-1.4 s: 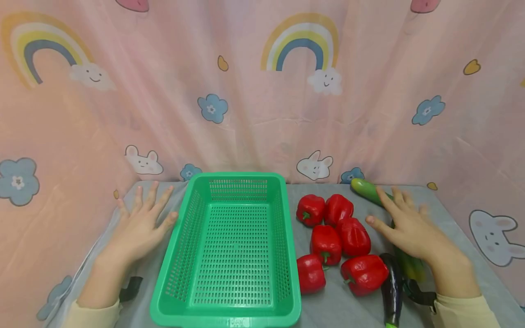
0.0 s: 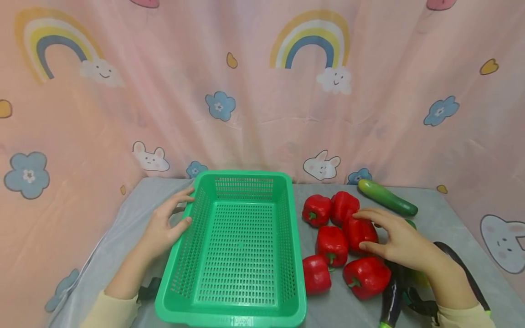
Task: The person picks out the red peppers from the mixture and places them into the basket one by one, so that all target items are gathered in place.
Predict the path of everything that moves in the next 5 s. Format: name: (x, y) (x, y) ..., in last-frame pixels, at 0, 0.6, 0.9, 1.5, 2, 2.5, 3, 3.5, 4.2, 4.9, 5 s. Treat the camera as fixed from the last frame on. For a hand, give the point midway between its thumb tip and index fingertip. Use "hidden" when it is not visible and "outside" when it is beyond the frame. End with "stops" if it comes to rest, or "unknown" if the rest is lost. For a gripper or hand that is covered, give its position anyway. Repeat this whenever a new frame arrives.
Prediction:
red bell pepper: (360, 234) (364, 234) (364, 232) (364, 225) (363, 218) (357, 205) (342, 201) (315, 195) (289, 188) (264, 179) (263, 178)
right hand: (364, 231) (364, 232) (365, 232) (368, 223) (369, 215) (362, 201) (348, 196) (326, 189) (298, 182) (272, 173) (270, 172)

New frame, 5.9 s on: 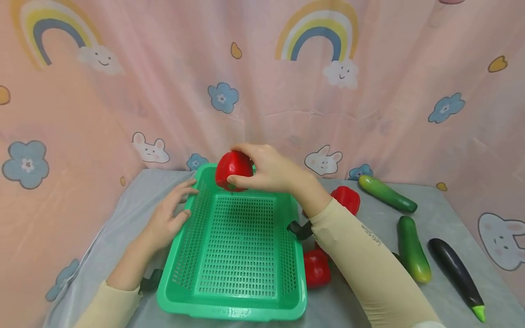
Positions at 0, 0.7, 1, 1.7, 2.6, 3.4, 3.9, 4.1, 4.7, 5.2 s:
red bell pepper: (234, 170) (221, 176) (218, 181) (219, 194) (219, 198) stops
right hand: (243, 166) (230, 171) (225, 176) (224, 189) (223, 194) (225, 192) (224, 183) (224, 179) (232, 180) (256, 172)

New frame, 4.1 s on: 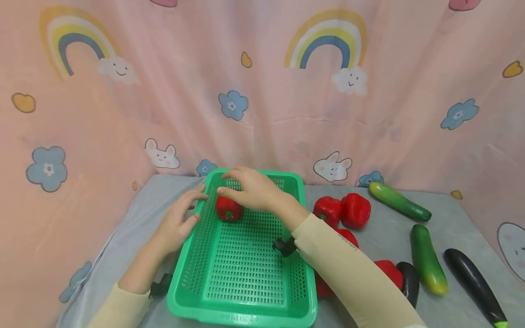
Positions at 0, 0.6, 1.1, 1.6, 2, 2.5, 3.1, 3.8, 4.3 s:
right hand: (233, 184) (241, 185) (266, 176) (298, 167) (323, 161) (334, 162) (353, 172) (362, 189) (361, 203)

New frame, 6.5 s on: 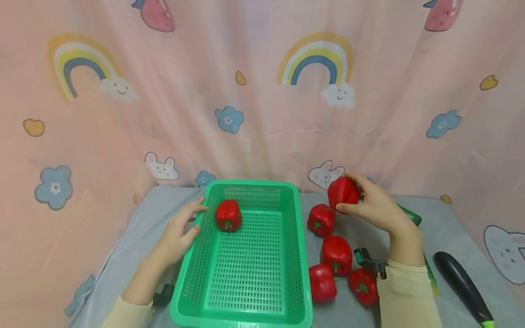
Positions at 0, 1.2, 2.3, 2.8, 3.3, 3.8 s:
red bell pepper: (344, 194) (308, 194) (260, 196) (256, 193) (243, 196) (245, 201)
right hand: (350, 190) (313, 189) (268, 192) (264, 190) (252, 192) (253, 198)

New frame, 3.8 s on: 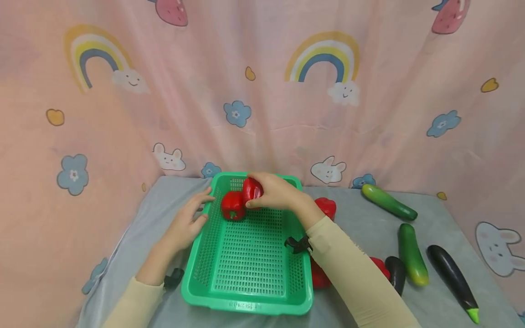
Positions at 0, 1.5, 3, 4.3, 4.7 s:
red bell pepper: (253, 193) (256, 204) (260, 209) stops
right hand: (259, 191) (261, 203) (261, 196) (320, 185) (323, 191)

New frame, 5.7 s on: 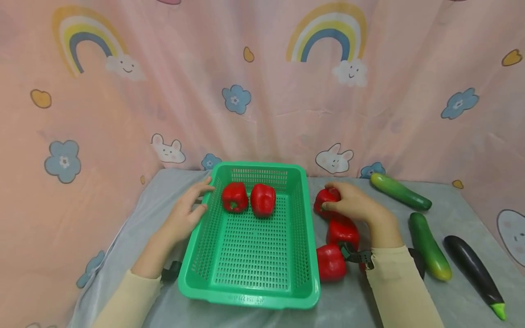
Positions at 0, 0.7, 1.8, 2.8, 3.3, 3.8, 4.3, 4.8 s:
red bell pepper: (327, 202) (329, 202) (327, 184) (312, 176) (295, 186) (281, 196) (266, 199) (258, 190)
right hand: (333, 196) (334, 195) (334, 179) (320, 177) (302, 187) (286, 198) (275, 200) (264, 191)

